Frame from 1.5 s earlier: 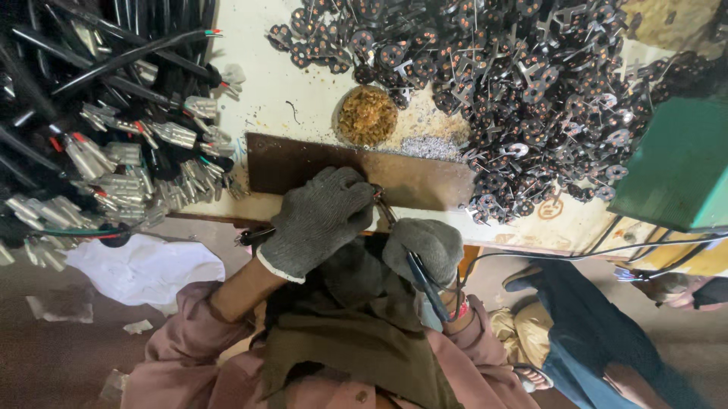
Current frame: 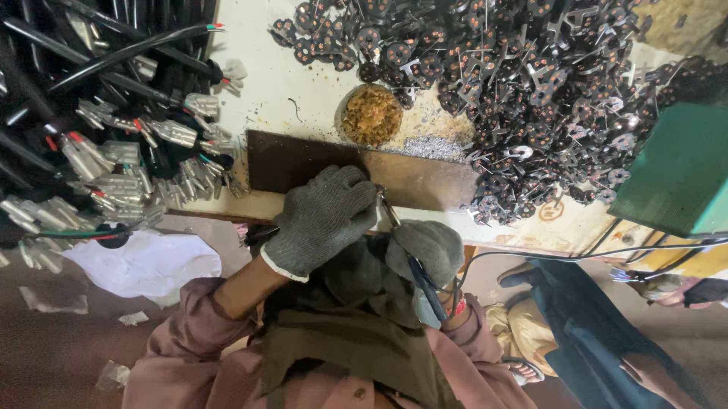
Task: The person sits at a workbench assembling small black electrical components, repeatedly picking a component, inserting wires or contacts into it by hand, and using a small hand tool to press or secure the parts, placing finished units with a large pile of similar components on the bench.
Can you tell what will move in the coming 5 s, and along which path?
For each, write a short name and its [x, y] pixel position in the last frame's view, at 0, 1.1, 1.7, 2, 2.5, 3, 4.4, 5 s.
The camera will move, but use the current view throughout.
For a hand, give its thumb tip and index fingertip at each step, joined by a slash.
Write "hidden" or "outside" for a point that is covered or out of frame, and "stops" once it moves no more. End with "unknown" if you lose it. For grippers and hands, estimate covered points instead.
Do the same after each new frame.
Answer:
soldering iron with blue handle: [412, 261] [408, 260] [410, 258] [479, 265] [426, 172] [439, 220] [427, 242] [425, 248]
black cable with red and green wires: [264, 233] [264, 234] [264, 231] [258, 239] [230, 235] [235, 251] [221, 262] [225, 252]
round black contact plate: [379, 192] [379, 194] [382, 189] [376, 197] [349, 183] [350, 194] [329, 198] [331, 195]
left hand: [374, 207]/[370, 198] [372, 210]/[370, 199] [373, 207]/[370, 197] [365, 209]/[365, 200] [341, 193]/[337, 191] [340, 199]/[332, 203] [320, 201]/[311, 208] [322, 202]/[317, 201]
right hand: [385, 248]/[400, 234] [383, 243]/[394, 232] [388, 239]/[397, 230] [446, 237]/[437, 228] [421, 136]/[423, 115] [416, 156]/[431, 148] [405, 207]/[412, 187] [400, 216]/[411, 200]

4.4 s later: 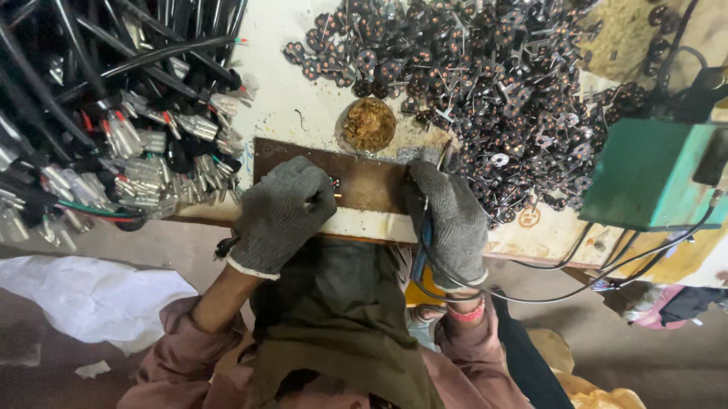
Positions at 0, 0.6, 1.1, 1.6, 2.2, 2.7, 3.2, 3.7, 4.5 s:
soldering iron with blue handle: [427, 222] [426, 225] [438, 252] [426, 236] [430, 243] [433, 249] [406, 259] [427, 236] [441, 262]
black cable with red and green wires: [231, 243] [236, 232] [275, 233] [360, 207] hidden hidden hidden hidden hidden
black cable with red and green wires: hidden hidden hidden hidden hidden [36, 69] [361, 230] [362, 224] [363, 224]
round black contact plate: [334, 184] [337, 181] [387, 201] [381, 203] hidden hidden hidden hidden hidden
left hand: [326, 188]/[318, 192] [328, 189]/[324, 186] [379, 212]/[376, 203] [350, 227]/[351, 204] [482, 247]/[505, 214] [136, 165]/[119, 153] [360, 249]/[358, 231] [354, 234]/[354, 219] [359, 234]/[357, 226]
right hand: [404, 192]/[412, 169] [402, 197]/[411, 182] [427, 218]/[427, 214] [413, 219]/[414, 208] [444, 224]/[454, 209] [425, 206]/[429, 196] [400, 230]/[404, 214] [387, 222]/[416, 204] [381, 236]/[399, 218]

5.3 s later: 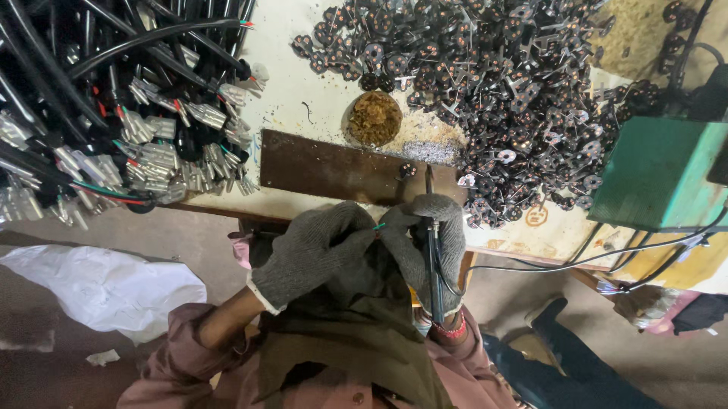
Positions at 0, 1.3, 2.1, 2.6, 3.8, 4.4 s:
soldering iron with blue handle: [433, 244] [430, 243] [448, 215] [428, 215] [418, 244] [422, 246]
black cable with red and green wires: [373, 229] [379, 228] [348, 150] [348, 176] [269, 216] [269, 219]
round black contact plate: [407, 170] [407, 170] [407, 170] [397, 175] [380, 184] [379, 184]
left hand: [368, 236]/[364, 229] [371, 232]/[370, 227] [357, 160]/[351, 155] [353, 176]/[347, 169] [377, 192]/[370, 190] [377, 199]/[374, 190]
right hand: [387, 230]/[419, 206] [388, 225]/[418, 206] [413, 189]/[439, 180] [398, 181]/[421, 175] [394, 230]/[406, 216] [395, 236]/[406, 220]

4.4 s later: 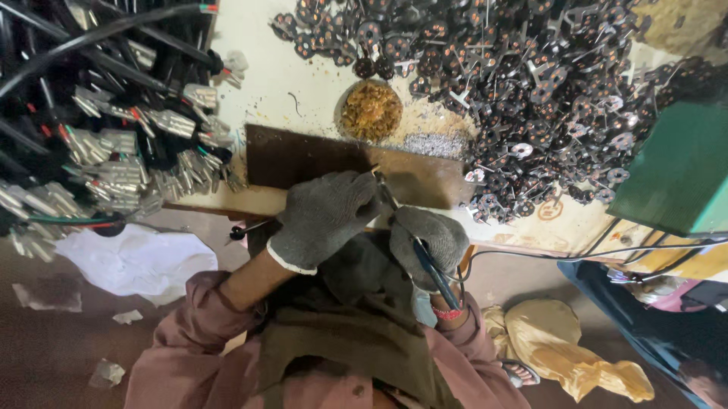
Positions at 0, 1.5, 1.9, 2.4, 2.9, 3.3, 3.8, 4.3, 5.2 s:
soldering iron with blue handle: [421, 250] [418, 243] [420, 243] [457, 252] [464, 274] [468, 264] [418, 214] [425, 253] [432, 251]
black cable with red and green wires: [257, 226] [257, 223] [258, 222] [255, 230] [243, 229] [264, 220] [265, 214] [264, 236] [365, 221]
round black contact plate: [378, 178] [378, 177] [380, 178] [377, 179] [370, 187] [386, 188] [382, 186] [379, 183] [366, 192]
left hand: [373, 200]/[369, 192] [373, 195]/[371, 187] [372, 193]/[371, 187] [371, 194]/[370, 189] [360, 205]/[364, 192] [382, 205]/[378, 196] [389, 208]/[374, 196] [383, 197]/[365, 189] [360, 229]/[369, 214]
right hand: [393, 238]/[404, 223] [390, 225]/[401, 211] [391, 229]/[402, 212] [433, 234]/[442, 206] [452, 246]/[452, 219] [447, 230]/[447, 207] [409, 188]/[424, 175] [396, 220]/[413, 213] [382, 228]/[421, 212]

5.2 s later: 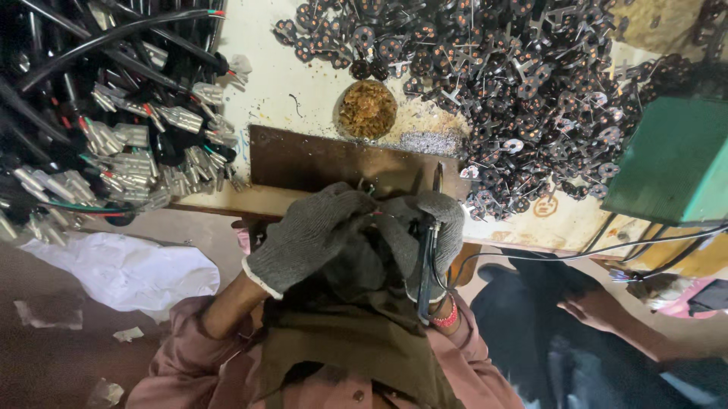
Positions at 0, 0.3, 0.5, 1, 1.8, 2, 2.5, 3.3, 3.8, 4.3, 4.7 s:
soldering iron with blue handle: [431, 241] [435, 240] [431, 237] [431, 236] [440, 231] [438, 228] [410, 225] [411, 218] [427, 247] [408, 247] [409, 247]
black cable with red and green wires: [366, 212] [371, 207] [373, 211] [377, 213] [243, 195] [237, 200] [255, 226] [256, 220] stops
round black contact plate: [366, 189] [369, 196] [369, 190] [375, 194] [324, 69] [316, 90] [345, 131] [380, 183] [375, 181] stops
left hand: [361, 220]/[369, 205] [359, 213]/[361, 207] [362, 215]/[363, 208] [371, 221]/[368, 221] [346, 108]/[341, 105] [341, 136]/[333, 128] [363, 211]/[367, 195] [370, 191]/[365, 182] [369, 192]/[361, 184] [370, 198]/[370, 184] [371, 197]/[372, 183]
right hand: [383, 220]/[419, 202] [387, 216]/[408, 199] [384, 218]/[418, 194] [388, 219]/[422, 196] [408, 200]/[437, 194] [407, 198]/[434, 194] [386, 199]/[397, 187] [379, 198]/[397, 176] [402, 231]/[406, 208] [386, 227]/[396, 219] [385, 229]/[398, 219]

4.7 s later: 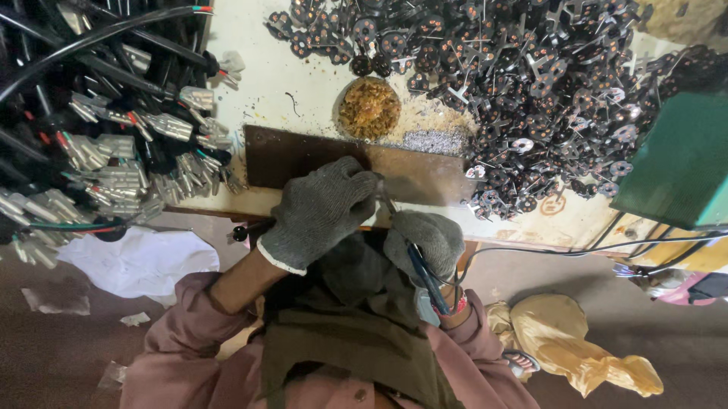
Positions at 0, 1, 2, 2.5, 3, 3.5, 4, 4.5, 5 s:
soldering iron with blue handle: [412, 252] [411, 250] [412, 245] [474, 303] [438, 213] [431, 223] [450, 236] [460, 276] [432, 235]
black cable with red and green wires: [256, 227] [258, 225] [257, 223] [226, 227] [221, 231] [227, 233] [226, 231] [260, 234] [259, 233]
round black contact plate: [379, 181] [379, 180] [379, 178] [341, 176] [344, 176] [346, 178] [347, 177] [385, 194] [382, 194]
left hand: [374, 201]/[375, 186] [373, 202]/[370, 186] [375, 197]/[370, 183] [341, 185]/[336, 183] [338, 179]/[330, 181] [340, 185]/[331, 185] [339, 182]/[327, 187] [379, 203]/[378, 193] [367, 217]/[362, 187]
right hand: [387, 232]/[401, 223] [391, 221]/[399, 219] [394, 224]/[404, 221] [451, 228]/[450, 216] [411, 166]/[422, 148] [411, 189]/[423, 172] [427, 213]/[435, 200] [440, 239]/[433, 239] [416, 217]/[419, 207]

